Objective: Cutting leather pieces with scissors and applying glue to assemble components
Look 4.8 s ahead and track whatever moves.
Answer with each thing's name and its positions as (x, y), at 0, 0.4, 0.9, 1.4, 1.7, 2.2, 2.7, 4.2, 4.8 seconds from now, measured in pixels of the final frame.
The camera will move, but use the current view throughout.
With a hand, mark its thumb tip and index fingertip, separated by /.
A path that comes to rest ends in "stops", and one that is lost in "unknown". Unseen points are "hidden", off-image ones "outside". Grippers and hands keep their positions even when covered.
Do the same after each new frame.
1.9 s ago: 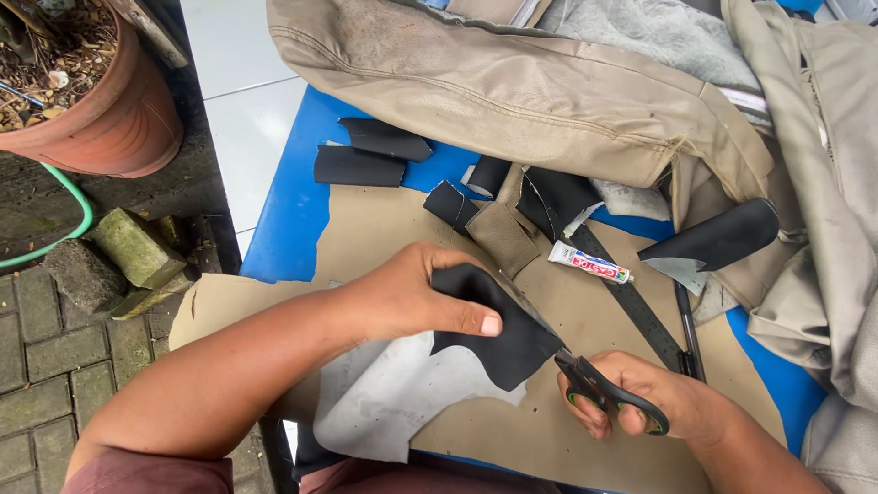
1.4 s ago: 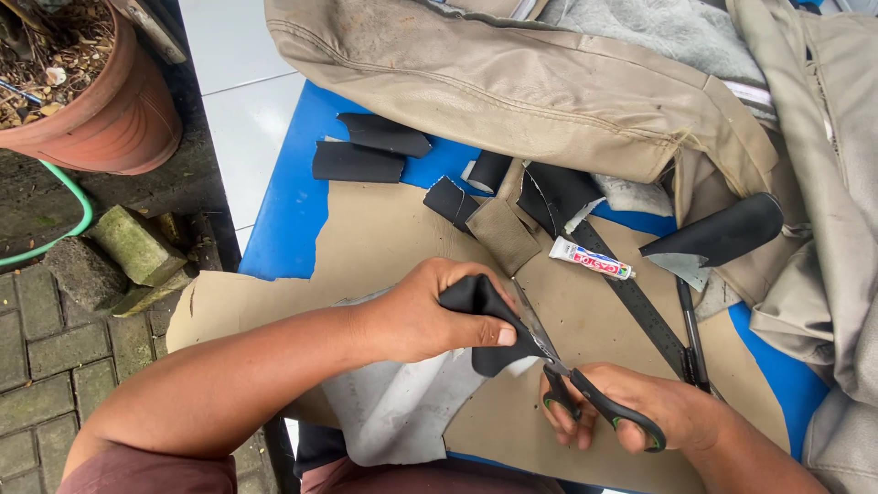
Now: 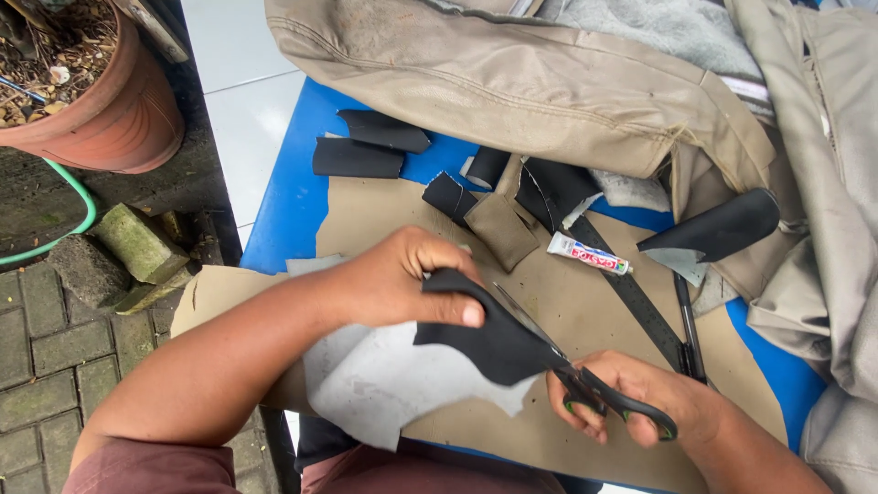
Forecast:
black scissors with green-lined handles: (569, 370) (570, 382) (557, 383) (549, 363) (554, 376) (550, 384) (547, 380) (563, 371) (558, 367)
left hand: (478, 320)/(482, 306) (488, 338)/(488, 325) (487, 312)/(490, 306) (504, 322)/(502, 306) (501, 334)/(504, 318) (501, 346)/(504, 324) (497, 336)/(505, 312) (486, 315)/(487, 306) (483, 320)/(515, 243)
right hand: (651, 429)/(603, 426) (654, 431)/(591, 431) (587, 433)/(584, 423) (613, 422)/(562, 418) (627, 439)/(562, 427) (605, 447)/(561, 429) (586, 441)/(575, 438) (629, 419)/(587, 428) (624, 420)/(577, 424)

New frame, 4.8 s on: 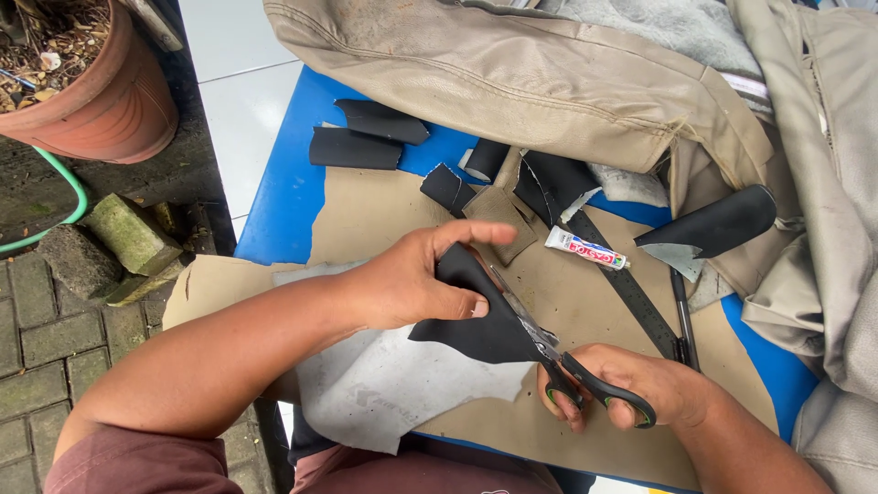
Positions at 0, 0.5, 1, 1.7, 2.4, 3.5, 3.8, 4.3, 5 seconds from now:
black scissors with green-lined handles: (556, 360) (554, 352) (542, 360) (556, 365) (548, 375) (555, 381) (562, 354) (568, 371) (561, 374)
large black leather sheet with grey backing: (418, 357) (417, 351) (418, 349) (419, 360) (414, 366) (421, 359) (418, 360) (417, 363) (425, 373)
left hand: (481, 312)/(514, 236) (480, 297)/(495, 282) (474, 296)/(478, 286) (498, 335)/(507, 314) (503, 351)/(497, 328) (491, 337)/(502, 323) (498, 329)/(508, 306) (495, 321)/(501, 310) (514, 353)/(514, 342)
right hand: (622, 412)/(573, 417) (610, 401)/(564, 410) (584, 409)/(567, 411) (620, 421)/(559, 419) (601, 436)/(558, 424) (590, 436)/(565, 430) (598, 406)/(563, 396) (636, 433)/(567, 420) (617, 435)/(542, 412)

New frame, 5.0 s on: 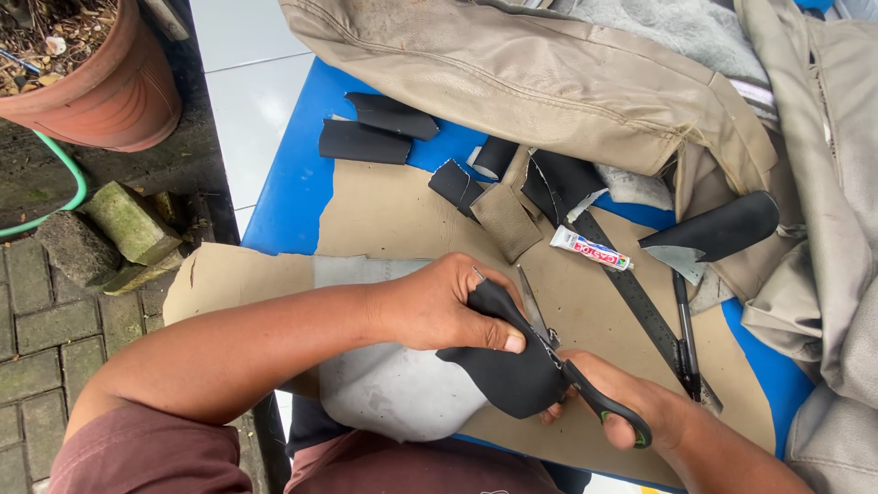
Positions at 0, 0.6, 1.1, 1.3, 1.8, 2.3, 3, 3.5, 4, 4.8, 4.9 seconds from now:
left hand: (522, 346)/(521, 336) (519, 345)/(525, 337) (510, 295)/(473, 304) (519, 325)/(480, 329) (516, 310)/(491, 319) (515, 315)/(515, 310) (522, 362)/(523, 354) (523, 350)/(536, 348) (510, 285)/(501, 293) (518, 306)/(501, 313) (515, 301)/(527, 304)
right hand: (623, 428)/(545, 406) (590, 417)/(568, 413) (629, 418)/(571, 402) (616, 422)/(556, 410) (610, 409)/(558, 401) (629, 426)/(568, 413) (606, 432)/(546, 426) (593, 421)/(540, 411) (628, 424)/(568, 411) (607, 416)/(538, 399) (619, 415)/(544, 399)

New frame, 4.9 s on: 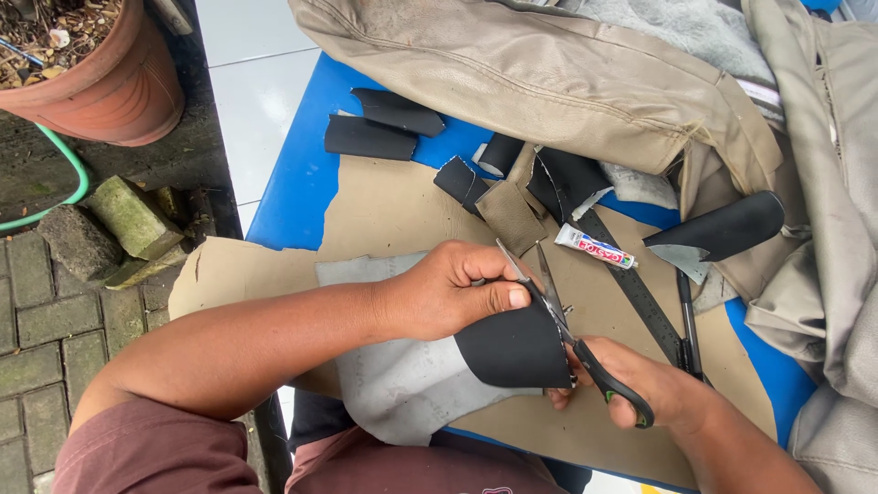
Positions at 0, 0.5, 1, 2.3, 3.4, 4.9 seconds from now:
black scissors with green-lined handles: (576, 346) (580, 347) (581, 356) (566, 359) (559, 340) (557, 333)
large black leather sheet with grey backing: (443, 354) (444, 353) (439, 355) (437, 359) (437, 350) (424, 351)
left hand: (523, 296)/(535, 299) (526, 293)/(526, 298) (520, 283)/(504, 291) (536, 335)/(521, 339) (531, 315)/(531, 314) (531, 287)/(547, 285)
right hand: (628, 409)/(549, 394) (630, 411)/(562, 395) (631, 423)/(574, 402) (613, 423)/(567, 409) (595, 400)/(575, 413) (593, 403)/(570, 399)

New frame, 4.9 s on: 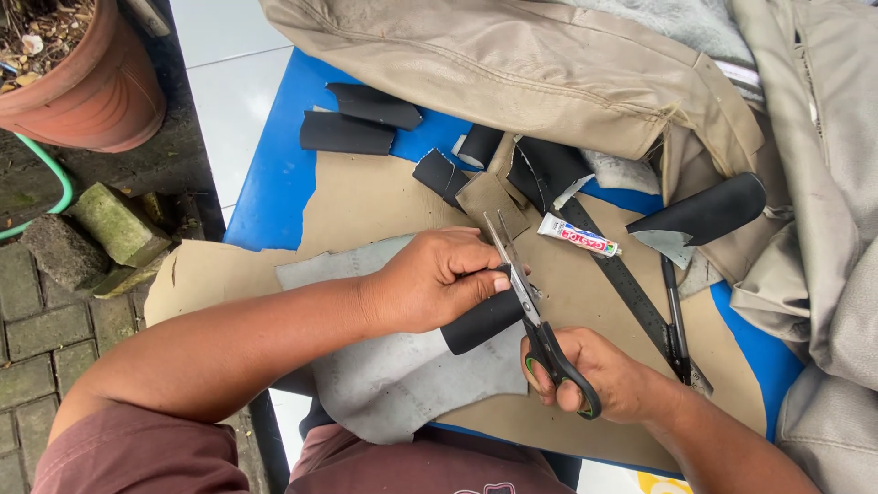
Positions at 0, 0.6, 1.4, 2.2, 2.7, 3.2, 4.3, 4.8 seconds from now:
black scissors with green-lined handles: (536, 325) (566, 296) (630, 329) (650, 258) (614, 250) (605, 264) (657, 242) (694, 226)
large black leather sheet with grey backing: (405, 350) (418, 326) (418, 326) (474, 298) (453, 285) (499, 264) (544, 293) (520, 331)
small grey-backed leather patch: hidden (483, 258) (664, 216) stops
left hand: (508, 280)/(524, 277) (493, 224)/(498, 213) (516, 279)/(536, 260) (486, 188)/(483, 211) (466, 173)/(463, 189) (481, 170)/(490, 168) (514, 279)/(535, 264) (524, 450)/(555, 447)
right hand: (570, 395)/(552, 392) (554, 370)/(546, 354) (577, 422)/(576, 387) (594, 338)/(583, 301) (593, 315)/(592, 305) (593, 301)/(624, 265) (615, 293)/(623, 255) (679, 272)/(724, 249)

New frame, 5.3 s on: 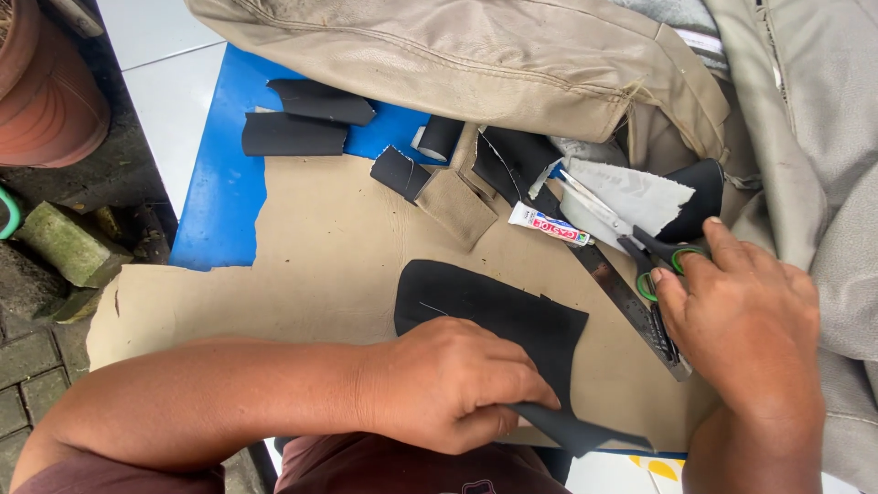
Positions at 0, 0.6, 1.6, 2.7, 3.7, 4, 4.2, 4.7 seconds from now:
black scissors with green-lined handles: (631, 236) (556, 207) stops
large black leather sheet with grey backing: (501, 329) (516, 385) (570, 409) (670, 240) stops
small grey-backed leather patch: (624, 202) (620, 197) (423, 311) (465, 330) (473, 337) (470, 337) (497, 329) (494, 334)
glue tube: (550, 226) (550, 226) (550, 226) (536, 270) (541, 265) (543, 265) (550, 261) (491, 273)
left hand: (513, 416)/(557, 402) (535, 463)/(567, 445) (530, 390)/(574, 366) (458, 303)/(446, 296) (443, 329)/(450, 306) (409, 383)/(463, 346) (462, 394)/(492, 341) (481, 407)/(465, 332)
right hand: (666, 273)/(689, 272) (595, 246)/(611, 215) (599, 436)/(563, 335) (530, 298)/(541, 273) (539, 286)/(545, 264) (533, 289)/(539, 266) (543, 278)/(555, 258) (483, 283)/(490, 268)

